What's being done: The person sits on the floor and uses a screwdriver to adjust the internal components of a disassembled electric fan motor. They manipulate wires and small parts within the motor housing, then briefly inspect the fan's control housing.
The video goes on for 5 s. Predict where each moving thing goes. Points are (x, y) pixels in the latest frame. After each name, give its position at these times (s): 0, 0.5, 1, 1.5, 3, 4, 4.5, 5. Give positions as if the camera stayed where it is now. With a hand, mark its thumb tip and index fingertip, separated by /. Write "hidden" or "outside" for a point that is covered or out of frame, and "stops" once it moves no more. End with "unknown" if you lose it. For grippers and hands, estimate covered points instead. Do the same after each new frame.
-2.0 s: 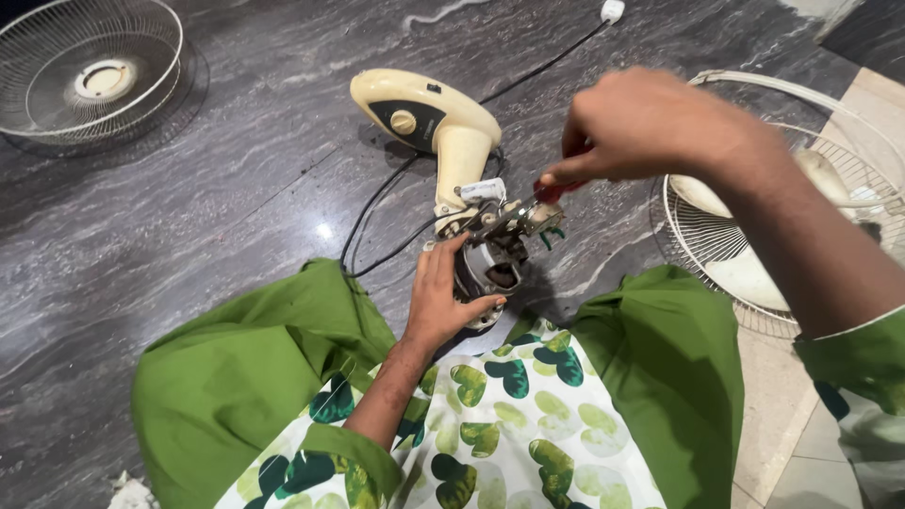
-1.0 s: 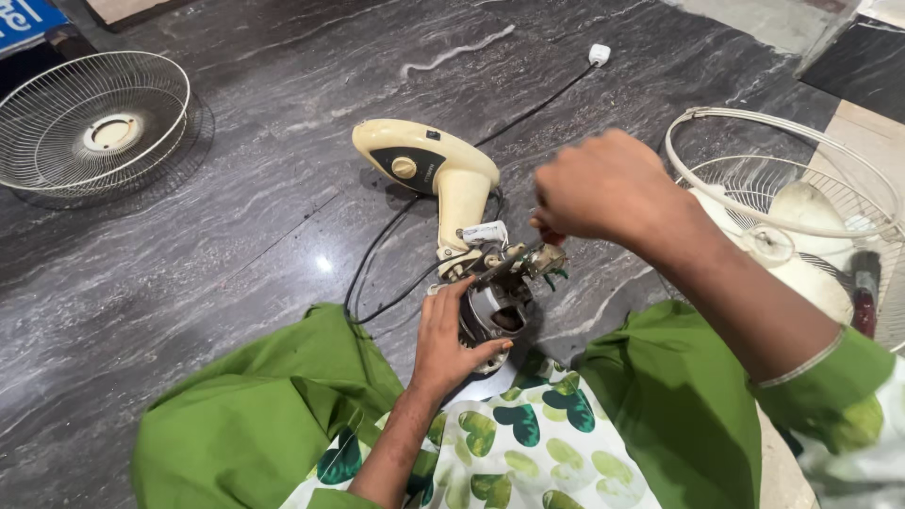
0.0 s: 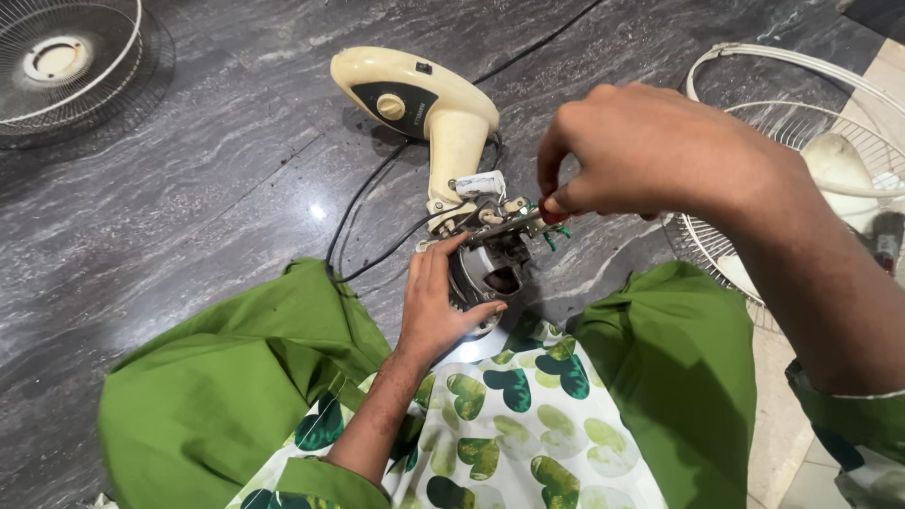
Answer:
red-handled screwdriver: (552, 213) (557, 234) (588, 244) (548, 209) (586, 219) (566, 206) stops
right hand: (563, 211)/(556, 197) (560, 218)/(536, 218) (581, 268)/(544, 208) (589, 187)/(554, 184) (606, 205)/(580, 182) (597, 199)/(560, 171) (590, 190)/(545, 169) (597, 188)/(566, 168)

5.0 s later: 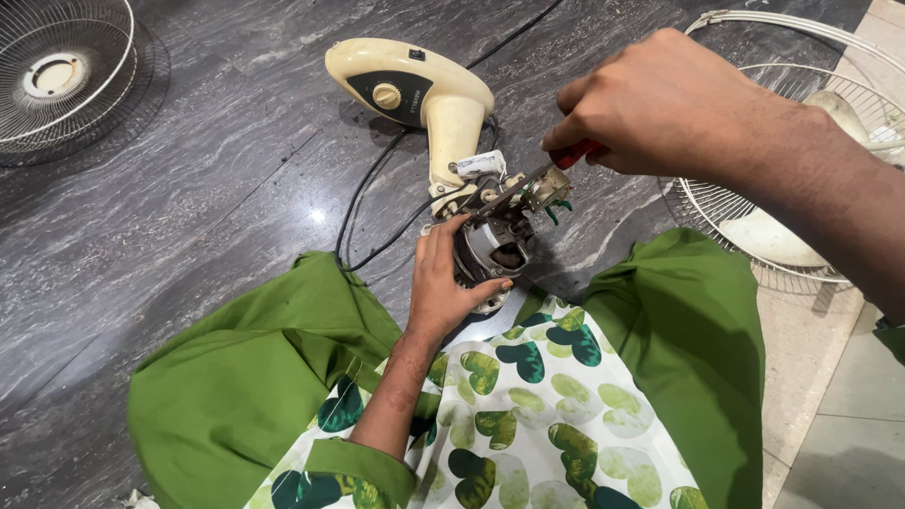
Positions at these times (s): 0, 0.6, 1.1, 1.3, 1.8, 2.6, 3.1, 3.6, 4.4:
red-handled screwdriver: (561, 157) (561, 165) (543, 180) (556, 174) (557, 164) (887, 238) (864, 285) stops
paintbrush with maroon handle: (886, 199) (886, 199) (886, 199) (886, 199) (886, 199) (886, 199) (886, 199) (888, 219) outside
white wire fan grille: (795, 174) (795, 174) (795, 174) (795, 174) (795, 174) (795, 174) (795, 174) (769, 184) (752, 191)
white three-blade fan propeller: (788, 165) (788, 165) (788, 165) (788, 165) (788, 165) (788, 165) (788, 165) (788, 165) (854, 145)
left hand: (509, 285)/(463, 215) (509, 286)/(464, 214) (510, 285)/(465, 214) (509, 284)/(463, 213) (503, 284)/(460, 213) (518, 279)/(498, 217) (689, 279)/(689, 230) (667, 309)/(703, 270) (675, 305)/(682, 304)
right hand: (596, 161)/(563, 145) (588, 158)/(549, 151) (599, 169)/(544, 161) (583, 156)/(531, 156) (570, 162)/(569, 149) (757, 264)/(782, 256) (780, 265)/(832, 242) (821, 265)/(839, 244) (871, 180)/(899, 156)

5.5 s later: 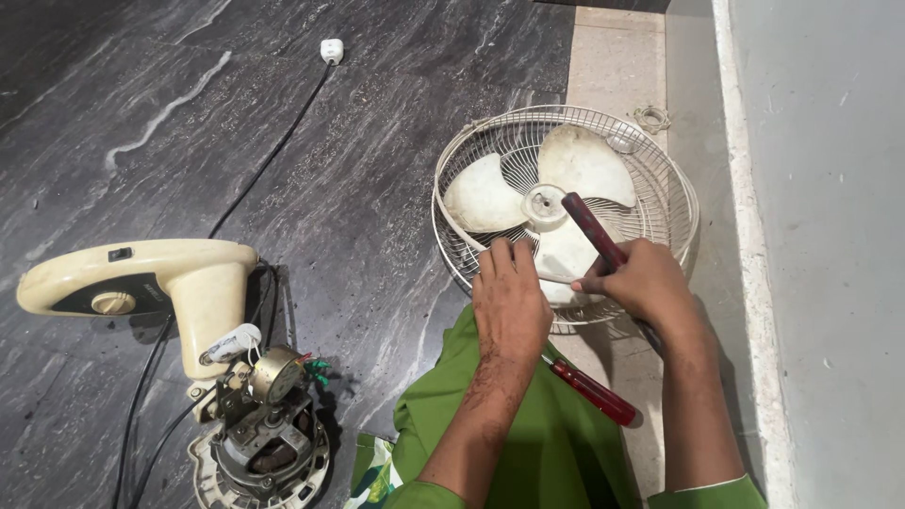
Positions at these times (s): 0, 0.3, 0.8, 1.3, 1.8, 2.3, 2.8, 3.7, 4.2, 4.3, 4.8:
red-handled screwdriver: (577, 379) (577, 379) (577, 379) (577, 379) (594, 377) (604, 337) (298, 435) (364, 338) (395, 306) (389, 316) (216, 479)
cream fan body with exposed motor: (209, 320) (209, 320) (209, 320) (209, 320) (209, 320) (224, 310) (220, 311) (243, 271) (230, 367) stops
paintbrush with maroon handle: (612, 254) (611, 259) (619, 248) (598, 190) (586, 240) stops
left hand: (527, 286)/(526, 250) (522, 285)/(527, 264) (531, 279)/(531, 266) (525, 280)/(534, 237) (411, 288)/(402, 250) (362, 315)/(309, 295) (343, 322)/(308, 312) (343, 386)/(319, 291) (405, 376)/(331, 311) (407, 375)/(334, 313) (385, 341)/(328, 317)
right hand: (577, 289)/(599, 285) (571, 285)/(586, 275) (571, 267)/(590, 262) (561, 214)/(596, 190) (600, 348)/(606, 325) (640, 316)/(651, 294) (476, 301)/(469, 285) (382, 351)/(417, 283) (436, 299)/(458, 236) (441, 290)/(463, 233) (513, 242)/(475, 237)

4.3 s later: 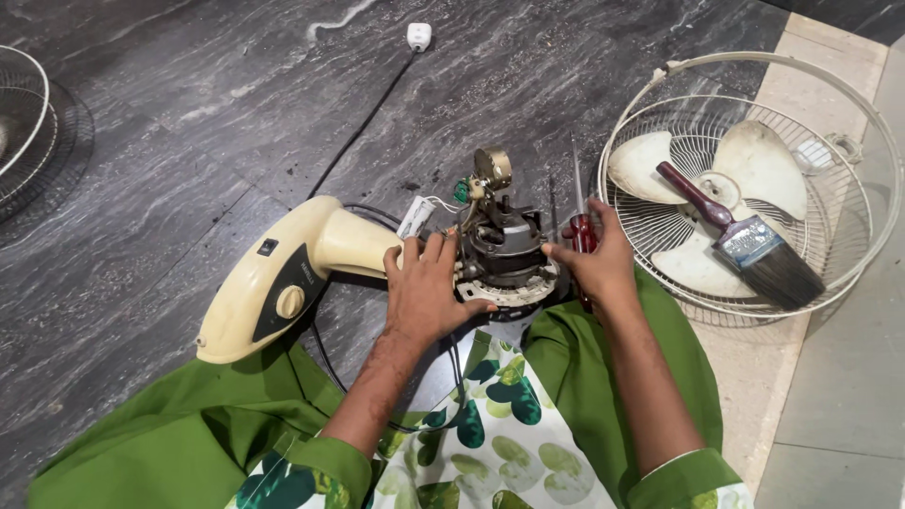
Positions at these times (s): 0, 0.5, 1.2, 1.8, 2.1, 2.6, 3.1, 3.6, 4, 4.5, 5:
red-handled screwdriver: (583, 229) (647, 231) (667, 161) (679, 153) (698, 159) (655, 204) (650, 192) (646, 194) (637, 190) (579, 151) (557, 148)
left hand: (496, 311)/(450, 233) (486, 274)/(440, 236) (524, 292)/(446, 196) (520, 256)/(460, 198) (518, 283)/(460, 223) (516, 305)/(466, 265) (515, 292)/(456, 234) (516, 285)/(459, 230) stops
right hand: (548, 248)/(587, 204) (670, 217)/(625, 203) (618, 169)/(633, 147) (639, 151)/(700, 99) (662, 143)/(710, 102) (604, 193)/(646, 142) (586, 186)/(634, 135) (593, 188)/(634, 142) (583, 186)/(625, 138) (530, 173)/(543, 122) (522, 69)/(533, 52)

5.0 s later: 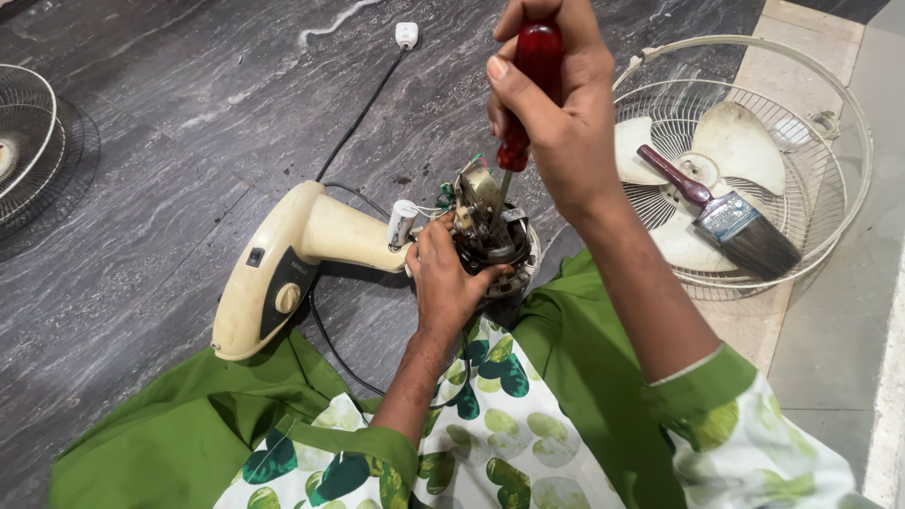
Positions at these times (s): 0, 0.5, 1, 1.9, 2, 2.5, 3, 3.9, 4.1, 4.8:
red-handled screwdriver: (520, 124) (494, 143) (498, 112) (485, 139) (467, 132) (490, 126) (487, 95) (498, 89) (506, 103) (621, 142)
left hand: (508, 269)/(452, 219) (510, 263)/(451, 213) (508, 254)/(451, 203) (506, 261)/(453, 214) (507, 264)/(451, 219) (508, 255)/(450, 208) (506, 256)/(449, 212) (507, 249)/(451, 204) (505, 250)/(449, 209) (502, 258)/(450, 208)
right hand: (495, 59)/(504, 42) (493, 30)/(469, 80) (490, 5)/(491, 16) (499, 14)/(466, 77) (460, 8)/(426, 64) (514, 4)/(483, 33) outside/(474, 22) outside outside/(493, 4) (647, 102)/(693, 76)

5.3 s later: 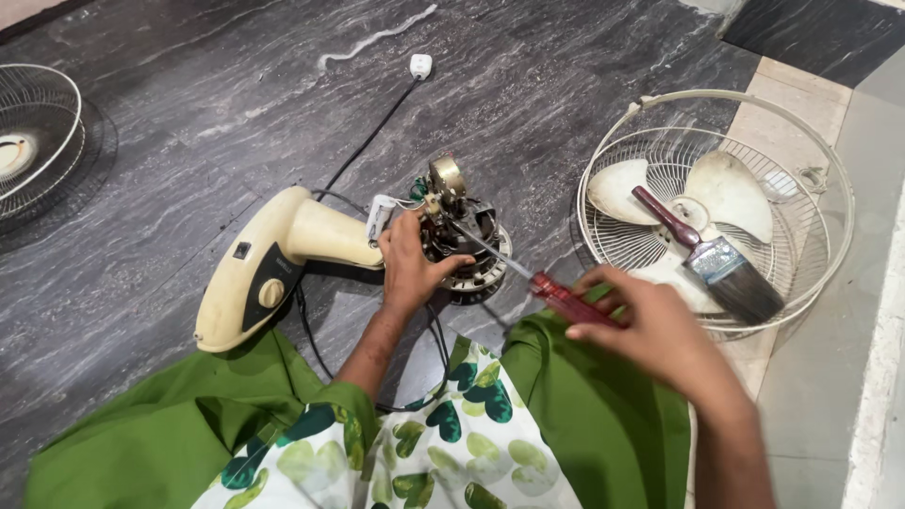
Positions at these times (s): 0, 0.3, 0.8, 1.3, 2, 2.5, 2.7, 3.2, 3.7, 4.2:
red-handled screwdriver: (560, 298) (571, 292) (618, 287) (583, 276) (620, 289) (616, 281) (611, 274) (607, 269) (599, 260) (597, 283)
left hand: (477, 257)/(425, 208) (477, 277)/(426, 222) (499, 326)/(442, 266) (483, 270)/(425, 214) (443, 241)/(463, 250) (463, 254)/(460, 256) (460, 252)/(457, 253) (458, 254)/(455, 256) (445, 282)/(443, 292) (448, 296)/(445, 301)
right hand: (561, 332)/(571, 288) (593, 315)/(584, 282) (657, 308)/(640, 277) (594, 301)/(596, 271) (652, 304)/(646, 278) (653, 297)/(645, 270) (646, 286)/(641, 262) (642, 277)/(636, 255) (632, 261)/(615, 238) (621, 302)/(600, 268)

